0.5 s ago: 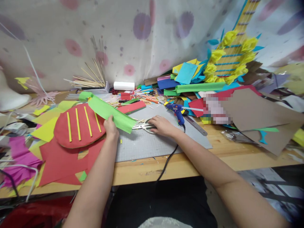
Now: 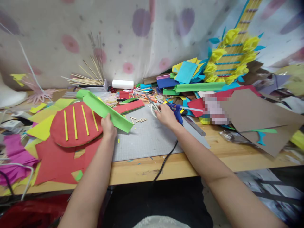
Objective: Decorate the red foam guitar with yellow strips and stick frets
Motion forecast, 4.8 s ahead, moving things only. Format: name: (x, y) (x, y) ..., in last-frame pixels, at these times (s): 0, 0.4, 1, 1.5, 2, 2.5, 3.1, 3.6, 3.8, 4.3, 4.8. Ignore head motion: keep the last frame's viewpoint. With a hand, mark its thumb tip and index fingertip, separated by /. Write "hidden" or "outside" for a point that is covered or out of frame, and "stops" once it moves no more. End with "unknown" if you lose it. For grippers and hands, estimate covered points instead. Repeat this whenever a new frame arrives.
green paper strip: (108, 112) (111, 114) (116, 117) (128, 115) (128, 106) (126, 97) (133, 101) (132, 99) (132, 93) (130, 94) (132, 98)
short wooden stick: hidden hidden (144, 119) (143, 118) (141, 118) (138, 120) (139, 121) (135, 122) (134, 120) stops
right hand: (155, 111)/(156, 110) (156, 108)/(158, 104) (147, 120)/(145, 118) (146, 116)/(146, 117) (138, 119)/(139, 121) (137, 120)/(138, 121) (137, 121)/(138, 122) (140, 118)/(141, 118) (142, 116)/(143, 117) stops

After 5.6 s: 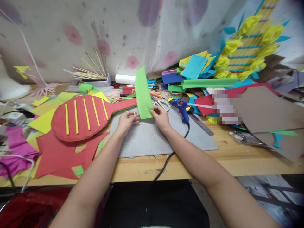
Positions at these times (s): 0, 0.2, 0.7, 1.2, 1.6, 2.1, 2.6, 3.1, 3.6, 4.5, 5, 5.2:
green paper strip: (143, 94) (144, 98) (145, 104) stops
blue hot glue gun: (181, 107) (181, 107) (181, 107) (183, 97) (160, 116) (159, 116) (159, 116) (160, 115) (162, 113) (161, 114) (179, 104) (181, 105)
short wooden stick: (135, 114) (129, 111) (132, 110) (137, 113) (139, 116) (140, 116) (140, 117) (140, 117) (141, 116) (141, 117) (137, 112) (132, 109)
left hand: (140, 115)/(137, 114) (134, 111)/(130, 111) (135, 110)/(134, 110) (139, 113)/(140, 113) (141, 116)/(142, 117) (142, 116)/(142, 119) (142, 116)/(142, 119) (142, 117)/(141, 119) (142, 117)/(143, 119) (142, 117)/(142, 120) (137, 113)/(140, 113) (132, 110)/(135, 109)
right hand: (150, 111)/(151, 111) (152, 110)/(155, 106) (177, 118)/(186, 122) (178, 103)/(175, 105) (157, 120)/(160, 126) (156, 121)/(159, 125) (157, 121)/(160, 125) (157, 120)/(161, 124) (158, 118)/(163, 123) (157, 119)/(163, 123) (173, 107)/(174, 112) (176, 107)/(180, 109)

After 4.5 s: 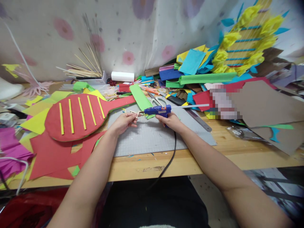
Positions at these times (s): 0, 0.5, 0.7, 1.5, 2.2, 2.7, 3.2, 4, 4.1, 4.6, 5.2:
green paper strip: (142, 100) (142, 100) (142, 100) (142, 100) (143, 92) (146, 101) (141, 106) (143, 92) (143, 92) (143, 91) (142, 101)
blue hot glue gun: (159, 111) (177, 101) (179, 102) (180, 105) stops
short wooden stick: (138, 115) (134, 110) (129, 107) (126, 106) (138, 114) (136, 115) (136, 116) (137, 114) (137, 114) (138, 114) (140, 115)
left hand: (139, 115)/(139, 117) (134, 111)/(137, 111) (129, 108)/(132, 107) (128, 106)/(129, 108) (135, 110)/(135, 111) (137, 112)/(136, 114) (138, 113)/(137, 115) (140, 112)/(139, 114) (141, 113)/(140, 115) (142, 114)/(141, 117) (145, 115)/(145, 117)
right hand: (155, 116)/(160, 121) (170, 104)/(172, 109) (174, 104)/(178, 105) (156, 115)/(158, 112) (151, 105)/(154, 106) (149, 113)/(150, 109) (145, 112)/(148, 113) (147, 109)/(149, 109) (147, 109)/(149, 109) (145, 108)/(146, 108) (145, 108)/(144, 105)

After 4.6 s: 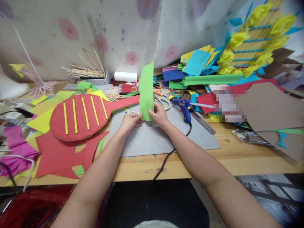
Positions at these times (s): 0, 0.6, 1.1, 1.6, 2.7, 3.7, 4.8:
green paper strip: (147, 93) (147, 102) (152, 96) (155, 97) (153, 101) (160, 94) (154, 93)
left hand: (145, 116)/(143, 118) (148, 116)/(147, 118) (145, 116)/(144, 117) (143, 114)/(142, 116) (144, 113)/(141, 115) (142, 114)/(142, 111) (145, 116)/(143, 119)
right hand: (148, 110)/(148, 109) (147, 109)/(146, 107) (153, 109)/(152, 104) (151, 110)/(152, 102) (152, 114)/(148, 108) (146, 111)/(147, 107) (147, 113)/(147, 108)

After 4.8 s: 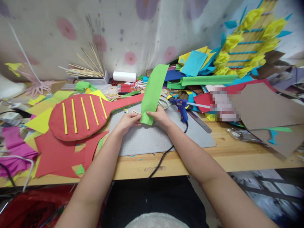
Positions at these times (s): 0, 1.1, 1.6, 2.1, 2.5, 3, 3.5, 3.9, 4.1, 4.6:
green paper strip: (153, 93) (141, 88) (143, 90) (140, 84) (140, 87) (132, 86) (133, 93) (125, 94) (121, 92) (119, 94)
white-handled scissors: (162, 102) (162, 102) (162, 102) (162, 102) (162, 102) (162, 102) (162, 102) (162, 102) (157, 102) (154, 102)
left hand: (144, 116)/(143, 118) (141, 113)/(137, 113) (142, 112)/(139, 112) (139, 111)/(138, 110) (142, 111)/(139, 111) (141, 109)/(135, 112) (141, 112)/(139, 111) (132, 110)/(130, 110) (130, 108)/(129, 108) (126, 107)/(126, 107)
right hand: (146, 113)/(146, 108) (143, 114)/(145, 109) (142, 113)/(145, 108) (142, 112)/(146, 110) (143, 111)/(146, 109) (138, 117)/(143, 108) (140, 117)/(146, 109) (153, 111)/(153, 109) (156, 108)/(159, 103) (156, 105)/(157, 104)

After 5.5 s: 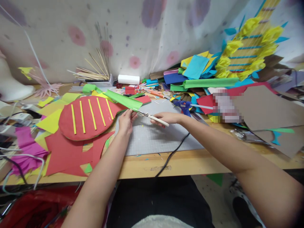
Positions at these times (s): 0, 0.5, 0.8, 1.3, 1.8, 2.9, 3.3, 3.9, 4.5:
green paper strip: (123, 100) (126, 103) (127, 103) (128, 102) (132, 91) (146, 95) (147, 95) (139, 98) (135, 99)
white-handled scissors: (150, 117) (151, 115) (151, 114) (153, 115) (158, 114) (154, 115) (153, 115) (151, 111) (156, 105)
left hand: (132, 109)/(132, 109) (135, 110)/(134, 111) (135, 111)/(135, 111) (136, 111)/(135, 111) (134, 109)/(133, 108) (140, 113)/(139, 114) (138, 113)/(138, 115) (137, 111)/(136, 112) (141, 112)/(139, 112)
right hand: (151, 124)/(155, 125) (151, 122)/(157, 122) (151, 120)/(158, 122) (153, 121)/(161, 122) (161, 117)/(167, 123) (156, 121)/(159, 122) (154, 121)/(159, 121) (149, 117)/(155, 118) (155, 111)/(160, 107)

